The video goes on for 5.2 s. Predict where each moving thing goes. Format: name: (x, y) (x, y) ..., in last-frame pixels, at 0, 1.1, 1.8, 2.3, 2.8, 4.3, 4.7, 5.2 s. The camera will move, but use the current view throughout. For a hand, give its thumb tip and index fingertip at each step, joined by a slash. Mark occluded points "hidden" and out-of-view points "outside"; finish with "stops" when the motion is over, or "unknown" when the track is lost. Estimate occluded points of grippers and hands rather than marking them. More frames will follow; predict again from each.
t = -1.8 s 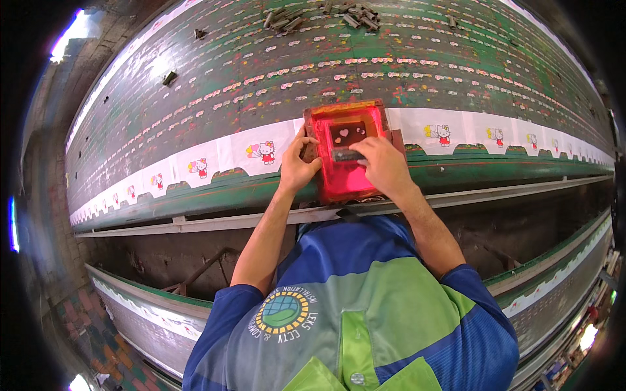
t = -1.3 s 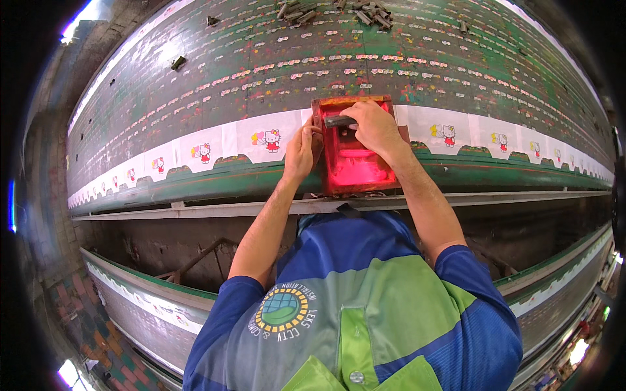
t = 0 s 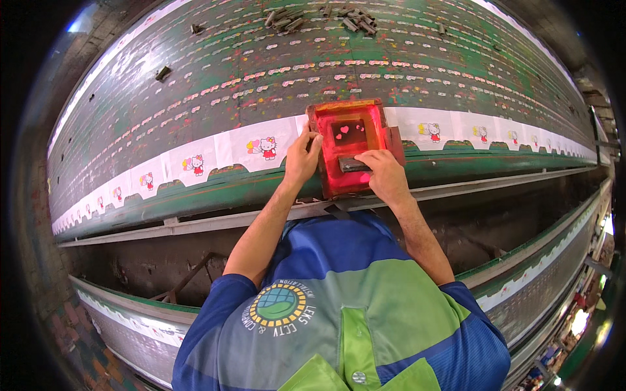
wooden screen printing frame with pink ink: (349, 149) (424, 143) (420, 142) (427, 142) (472, 141) (489, 144) (510, 144) (502, 143)
small dark squeegee: (355, 163) (430, 160) (420, 116) (431, 157) (475, 157) (492, 158) (513, 157) (510, 148)
left hand: (322, 139)/(319, 138) (397, 147)/(393, 135) (396, 143)/(393, 130) (401, 146)/(397, 134) (456, 145)/(455, 134) (474, 147)/(473, 136) (498, 147)/(497, 136) (493, 145)/(491, 134)
right hand: (371, 170)/(359, 157) (442, 167)/(435, 153) (428, 123)/(422, 115) (443, 166)/(435, 151) (484, 164)/(479, 151) (499, 163)/(495, 152) (518, 164)/(515, 153) (514, 151)/(510, 143)

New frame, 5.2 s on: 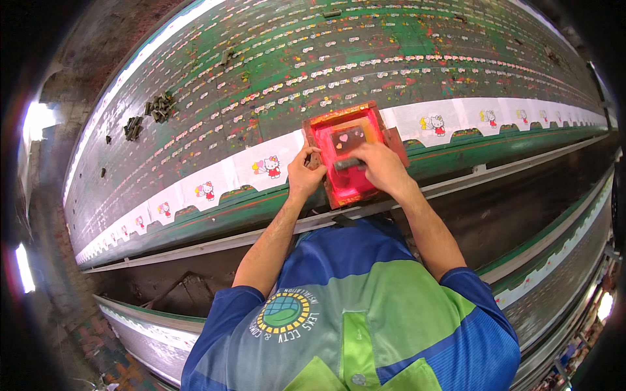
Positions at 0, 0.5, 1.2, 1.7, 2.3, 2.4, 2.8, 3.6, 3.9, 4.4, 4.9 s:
wooden screen printing frame with pink ink: (349, 153) (353, 155) (422, 137) (429, 138) (430, 138) (431, 139) (448, 135) (484, 129) (480, 129) (487, 129) (514, 124)
small dark squeegee: (351, 162) (355, 163) (429, 158) (435, 160) (432, 136) (437, 150) (455, 154) (491, 148) (480, 109) (492, 144) (519, 139)
left hand: (322, 165)/(317, 151) (326, 166)/(321, 149) (396, 150)/(393, 136) (402, 149)/(398, 135) (406, 144)/(403, 131) (407, 144)/(404, 131) (426, 144)/(427, 134) (464, 136)/(464, 126) (464, 135)/(463, 124) (466, 135)/(465, 122) (501, 131)/(501, 122)
right hand: (364, 164)/(351, 153) (371, 168)/(357, 155) (442, 165)/(431, 150) (449, 164)/(438, 152) (442, 142)/(434, 132) (449, 154)/(439, 143) (469, 159)/(457, 146) (500, 151)/(492, 142) (488, 116)/(481, 107) (502, 148)/(492, 138) (528, 145)/(519, 133)

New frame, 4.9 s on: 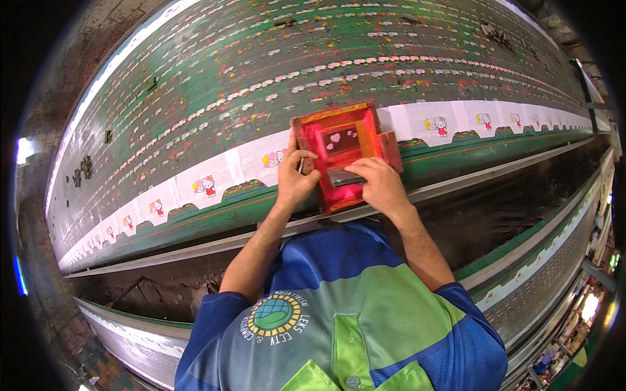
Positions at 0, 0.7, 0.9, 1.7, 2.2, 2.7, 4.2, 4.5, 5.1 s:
wooden screen printing frame with pink ink: (340, 155) (363, 150) (363, 151) (368, 151) (433, 137) (426, 137) (478, 130) stops
small dark squeegee: (346, 177) (367, 175) (365, 156) (372, 170) (438, 157) (432, 142) (484, 149) (485, 149) (478, 119)
left hand: (315, 169)/(314, 157) (333, 162)/(330, 151) (335, 160)/(333, 149) (340, 159)/(339, 149) (407, 145)/(406, 136) (404, 144)/(402, 133) (459, 136)/(456, 126) stops
right hand: (368, 182)/(349, 167) (382, 179)/(369, 169) (380, 156)/(366, 148) (391, 174)/(375, 161) (450, 160)/(440, 150) (444, 142)/(432, 134) (493, 152)/(486, 141) (494, 152)/(487, 143) (489, 125)/(480, 116)

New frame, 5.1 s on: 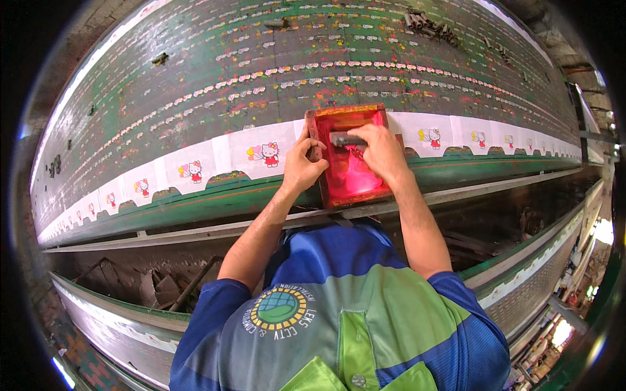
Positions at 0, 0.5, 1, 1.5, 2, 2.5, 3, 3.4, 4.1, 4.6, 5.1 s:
wooden screen printing frame with pink ink: (352, 155) (376, 153) (426, 149) (417, 149) (425, 150) (459, 150) (471, 148) (470, 149) (477, 149) (507, 151) (499, 150)
small dark squeegee: (348, 139) (378, 171) (430, 167) (426, 152) (430, 162) (463, 170) (476, 165) (474, 135) (478, 163) (510, 167) (507, 165)
left hand: (323, 161)/(322, 149) (347, 163)/(348, 152) (398, 154)/(398, 143) (394, 152)/(393, 142) (404, 154)/(403, 142) (439, 159)/(441, 149) (449, 151)/(448, 142) (454, 150)/(453, 142) (460, 151)/(459, 142) (497, 156)/(497, 148) (490, 152)/(488, 145)
right hand: (367, 146)/(353, 134) (396, 175)/(382, 162) (441, 172)/(432, 159) (437, 154)/(427, 144) (443, 166)/(433, 154) (473, 174)/(465, 162) (484, 169)/(479, 160) (482, 140)/(475, 131) (488, 168)/(481, 157) (515, 170)/(511, 160) (513, 165)/(508, 158)

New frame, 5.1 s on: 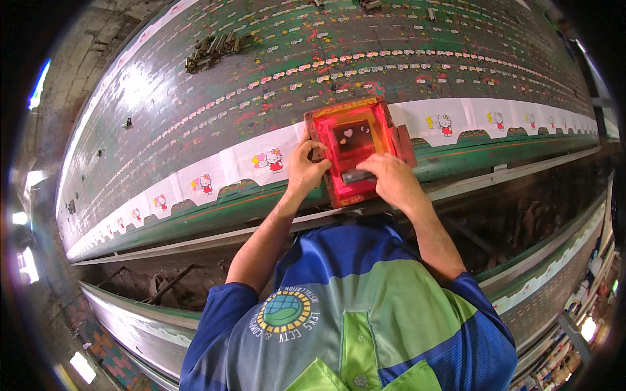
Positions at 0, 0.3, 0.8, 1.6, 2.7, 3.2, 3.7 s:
wooden screen printing frame with pink ink: (353, 152) (358, 152) (359, 151) (434, 136) (438, 138) (489, 129) (488, 129)
small dark squeegee: (358, 175) (350, 120) (363, 176) (440, 161) (444, 156) (494, 150) (495, 149)
left hand: (324, 162)/(322, 152) (329, 158)/(326, 147) (329, 161)/(328, 149) (404, 142)/(403, 130) (410, 145)/(408, 133) (471, 137)/(470, 125) (464, 136)/(462, 125)
right hand: (378, 172)/(361, 162) (366, 125)/(353, 117) (382, 178)/(366, 165) (455, 165)/(444, 152) (460, 162)/(445, 148) (502, 155)/(496, 142) (503, 156)/(497, 142)

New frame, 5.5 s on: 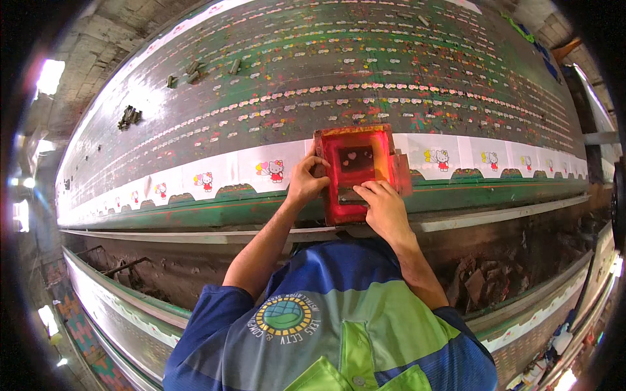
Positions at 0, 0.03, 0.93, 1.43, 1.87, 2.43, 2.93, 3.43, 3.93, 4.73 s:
small dark squeegee: (356, 195) (356, 195) (358, 181) (358, 181) (358, 183) (358, 188) (357, 174) (348, 147) (365, 180) (365, 192)
left hand: (325, 178)/(325, 167) (325, 177)/(325, 166) (332, 172)/(330, 161) (332, 171)/(330, 162) (331, 169)/(329, 162) (331, 165)/(328, 157) (332, 167)/(330, 159) (323, 156)/(324, 152) (323, 158)/(329, 156) (333, 174)/(329, 165)
right hand: (371, 200)/(358, 186) (371, 200)/(358, 186) (367, 188)/(359, 176) (367, 188)/(358, 176) (369, 191)/(358, 178) (372, 197)/(359, 181) (370, 181)/(361, 166) (361, 150)/(347, 142) (383, 177)/(366, 171) (383, 199)/(366, 183)

